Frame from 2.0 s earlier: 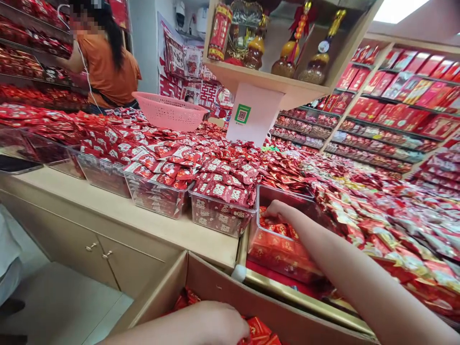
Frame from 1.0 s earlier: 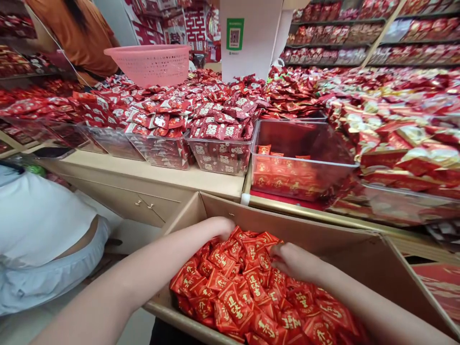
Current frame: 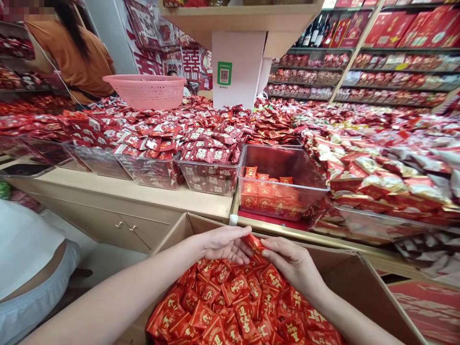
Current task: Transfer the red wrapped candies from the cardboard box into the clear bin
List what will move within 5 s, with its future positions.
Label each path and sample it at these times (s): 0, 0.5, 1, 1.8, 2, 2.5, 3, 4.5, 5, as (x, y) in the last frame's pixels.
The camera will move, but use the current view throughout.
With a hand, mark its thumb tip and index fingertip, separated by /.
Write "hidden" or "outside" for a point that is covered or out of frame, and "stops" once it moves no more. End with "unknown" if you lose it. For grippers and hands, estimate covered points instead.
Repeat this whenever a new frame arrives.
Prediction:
red wrapped candies with gold print: (255, 244) (254, 247) (248, 249) (271, 176) (265, 161) hidden hidden hidden hidden
left hand: (253, 231)/(257, 244) (255, 248)/(255, 227) (253, 242)/(251, 231) (247, 233)/(246, 235) (245, 245)/(248, 242) (240, 255)/(248, 248) (222, 277)/(230, 266) (265, 263)/(264, 242) (268, 260)/(266, 247)
right hand: (266, 255)/(259, 245) (261, 258)/(260, 249) (258, 259)/(258, 255) (281, 196)/(281, 196) (273, 163)/(278, 163) (274, 185)/(273, 186) (260, 180)/(260, 180) (278, 247)/(269, 236) (266, 251)/(267, 249)

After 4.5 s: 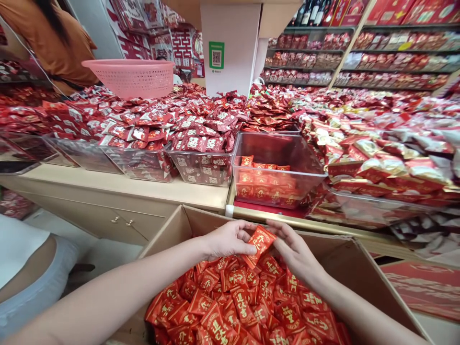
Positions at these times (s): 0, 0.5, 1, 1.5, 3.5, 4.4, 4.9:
red wrapped candies with gold print: (258, 245) (256, 241) (254, 239) (256, 149) hidden hidden hidden
red wrapped candies with gold print: hidden hidden hidden hidden (249, 255) (253, 235) (253, 250)
left hand: (260, 252)/(259, 231) (263, 249)/(261, 236) (248, 219)/(256, 234) (251, 233)/(252, 240) (247, 277)/(242, 267) (252, 239)/(249, 242) (256, 257)/(254, 261)
right hand: (273, 235)/(264, 225) (261, 240)/(263, 238) (267, 254)/(254, 245) (259, 149)/(262, 149) unknown

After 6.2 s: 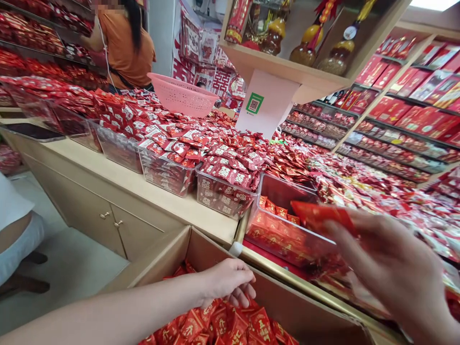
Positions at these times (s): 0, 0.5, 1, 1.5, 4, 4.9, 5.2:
left hand: (258, 275)/(253, 283) (251, 302)/(250, 299) (245, 309)/(248, 308) (244, 316)/(247, 315) (241, 326)/(233, 318) (218, 314)/(218, 313) (236, 300)/(236, 297)
right hand: (327, 228)/(328, 223) (276, 206)/(274, 208) (282, 227)/(279, 227) (278, 225)/(276, 226) outside outside (270, 325)/(275, 331)

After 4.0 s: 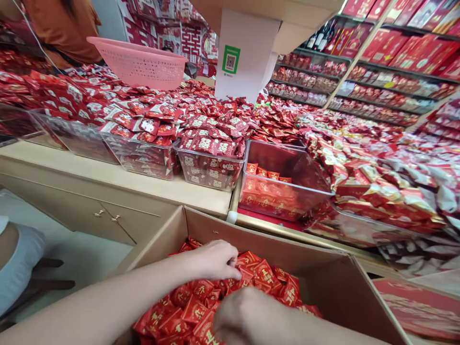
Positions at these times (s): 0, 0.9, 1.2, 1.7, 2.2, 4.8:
red wrapped candies with gold print: hidden hidden (232, 269) (258, 255) (248, 262) hidden
left hand: (239, 280)/(233, 276) (221, 275)/(221, 274) (235, 261)/(235, 258) (257, 256)/(257, 265) (256, 257)/(251, 269) (214, 328)/(213, 310)
right hand: (227, 340)/outside (266, 302)/(267, 294) (268, 273)/(272, 277) (266, 253)/(275, 260) (256, 265)/(263, 265) (262, 320)/(261, 329)

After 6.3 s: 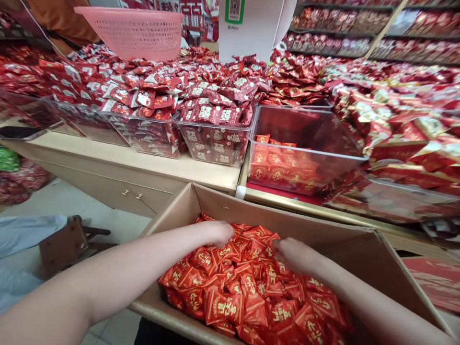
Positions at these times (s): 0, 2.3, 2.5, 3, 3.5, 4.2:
red wrapped candy with gold print: hidden (244, 234) (244, 229) (244, 232) (245, 229) (263, 222)
left hand: (236, 245)/(233, 243) (237, 242)/(244, 225) (236, 236)/(242, 221) (237, 238)/(243, 224) (238, 235)/(245, 222) (260, 219)/(259, 204)
right hand: (280, 254)/(278, 256) (305, 161)/(306, 164) (306, 158)/(303, 163) unknown

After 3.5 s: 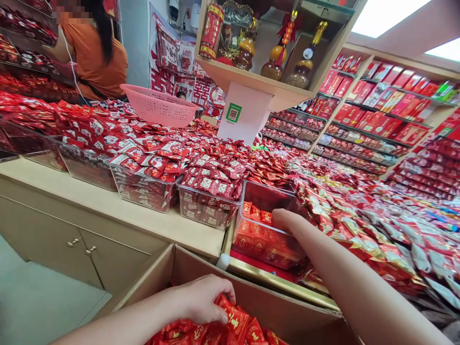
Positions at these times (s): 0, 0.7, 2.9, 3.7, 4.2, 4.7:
red wrapped candy with gold print: (232, 317) (254, 309) hidden hidden hidden hidden
left hand: (225, 326)/(232, 305) (251, 305)/(249, 282) outside (232, 334)/(228, 332) (224, 325)/(230, 317) outside/(224, 321)
right hand: (272, 227)/(274, 226) (265, 318)/(259, 313) unknown

